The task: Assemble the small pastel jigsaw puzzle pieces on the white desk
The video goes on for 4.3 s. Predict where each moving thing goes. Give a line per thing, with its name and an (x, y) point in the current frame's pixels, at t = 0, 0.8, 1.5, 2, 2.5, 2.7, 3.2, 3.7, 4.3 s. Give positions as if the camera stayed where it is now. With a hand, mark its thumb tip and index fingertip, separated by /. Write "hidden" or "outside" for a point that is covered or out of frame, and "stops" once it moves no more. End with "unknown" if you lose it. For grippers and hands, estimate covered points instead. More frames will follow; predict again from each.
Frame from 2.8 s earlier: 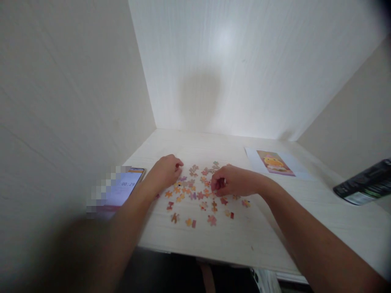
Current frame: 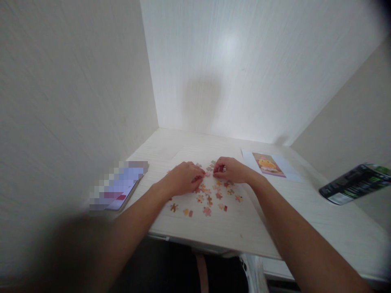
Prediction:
pink jigsaw piece: (207, 174) (202, 176) (197, 178) stops
left hand: (202, 180)/(205, 181) (199, 178)/(201, 179) (173, 152)/(175, 151) (180, 177)/(183, 177) (183, 181)/(186, 180) (186, 182)/(187, 184) (186, 182)/(186, 183) (180, 178)/(189, 177) (176, 177)/(186, 173)
right hand: (216, 175)/(215, 175) (213, 175)/(217, 175) (219, 164)/(219, 165) (218, 163)/(216, 164) (213, 166)/(212, 168) (208, 170)/(207, 172) (200, 179)/(198, 180) (208, 172)/(197, 170) (206, 170)/(199, 168)

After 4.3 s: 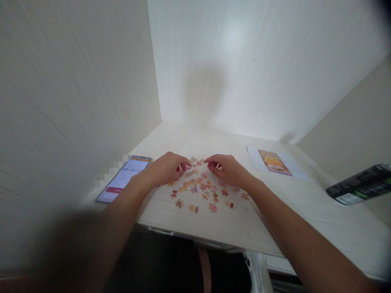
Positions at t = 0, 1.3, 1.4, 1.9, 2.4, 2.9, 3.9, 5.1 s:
pink jigsaw piece: hidden (202, 169) (202, 169) (209, 175) stops
left hand: (181, 172)/(191, 169) (200, 173)/(209, 157) (200, 172)/(209, 159) (203, 178)/(204, 180) (201, 179)/(203, 181) (201, 179)/(203, 181) (180, 167)/(189, 163) (179, 165)/(189, 163)
right hand: (212, 166)/(204, 164) (203, 170)/(200, 169) (205, 170)/(203, 169) (211, 172)/(210, 174) (211, 172)/(209, 175) (209, 173)/(208, 175) (220, 154)/(220, 155) (236, 153)/(231, 150)

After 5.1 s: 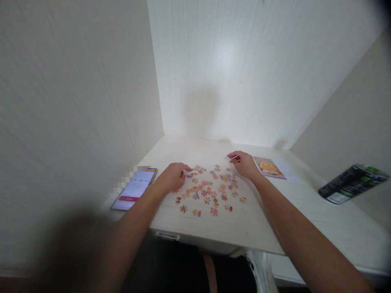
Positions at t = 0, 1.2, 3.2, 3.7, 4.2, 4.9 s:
left hand: (183, 174)/(191, 171) (187, 175)/(195, 172) (197, 185)/(202, 188) (195, 186)/(197, 189) unknown
right hand: (233, 161)/(228, 158) (217, 172)/(216, 169) (205, 183)/(201, 185) (206, 184)/(202, 187) (204, 187)/(203, 192) (208, 184)/(203, 188)

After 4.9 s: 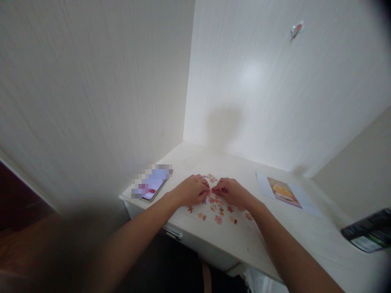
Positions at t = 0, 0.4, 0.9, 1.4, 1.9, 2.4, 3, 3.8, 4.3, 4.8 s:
left hand: (208, 193)/(210, 194) (208, 193)/(208, 195) (208, 194)/(208, 195) (184, 175)/(190, 173) (182, 181)/(189, 180) (182, 182)/(188, 181) (181, 180)/(188, 181) (184, 178)/(188, 178) (184, 178)/(187, 179) (179, 190)/(184, 188)
right hand: (217, 192)/(212, 195) (217, 192)/(212, 195) (217, 192)/(211, 195) (219, 191)/(216, 189) (219, 191)/(216, 188) (235, 192)/(236, 194) (241, 181)/(237, 182) (232, 188)/(233, 191) (219, 196)/(221, 197) (228, 176)/(228, 175)

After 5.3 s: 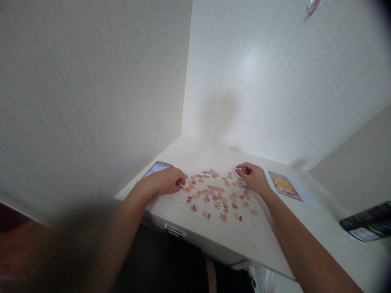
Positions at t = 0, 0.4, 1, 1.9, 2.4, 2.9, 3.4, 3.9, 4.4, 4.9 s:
left hand: (177, 188)/(182, 189) (192, 175)/(190, 172) (189, 179)/(192, 180) (212, 192)/(212, 196) (205, 191)/(209, 195) (207, 192)/(209, 194) (206, 194)/(208, 196) (204, 196)/(207, 194) (210, 186)/(211, 189) (213, 181)/(216, 177)
right hand: (237, 170)/(237, 169) (235, 170)/(235, 170) (234, 171)/(234, 170) (228, 201)/(226, 200) (237, 199)/(228, 197) (233, 204)/(229, 202) (232, 197)/(233, 198) (227, 200)/(225, 199) (227, 197)/(226, 198) (235, 203)/(231, 201)

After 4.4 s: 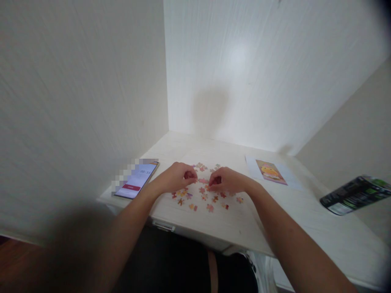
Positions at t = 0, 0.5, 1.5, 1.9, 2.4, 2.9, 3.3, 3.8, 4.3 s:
left hand: (195, 180)/(196, 182) (198, 175)/(202, 170) (188, 185)/(190, 187) (178, 171)/(180, 172) (181, 165)/(182, 164) (187, 171)/(193, 164) (183, 169)/(191, 165) (187, 174)/(193, 171) (187, 176)/(193, 172)
right hand: (213, 189)/(212, 190) (221, 194)/(217, 192) (223, 191)/(222, 189) (220, 180)/(220, 179) (227, 158)/(227, 160) (230, 151)/(222, 154) (225, 153)/(217, 159) (236, 148)/(226, 156) (233, 150)/(222, 159)

